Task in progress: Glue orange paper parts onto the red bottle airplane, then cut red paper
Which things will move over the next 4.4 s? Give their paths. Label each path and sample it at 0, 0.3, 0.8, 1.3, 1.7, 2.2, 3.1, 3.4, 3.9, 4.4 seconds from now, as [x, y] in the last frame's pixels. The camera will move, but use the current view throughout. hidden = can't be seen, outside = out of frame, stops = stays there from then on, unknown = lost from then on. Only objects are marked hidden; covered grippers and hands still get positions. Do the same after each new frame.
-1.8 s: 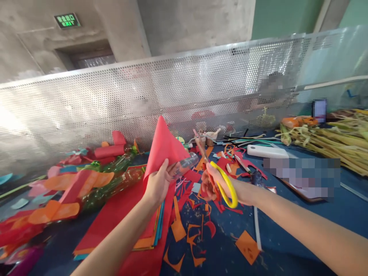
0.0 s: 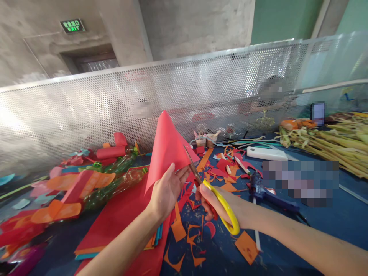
red paper sheet: [166, 149] [167, 149] [165, 149] [165, 149] [163, 150] [167, 151] [175, 152] stops

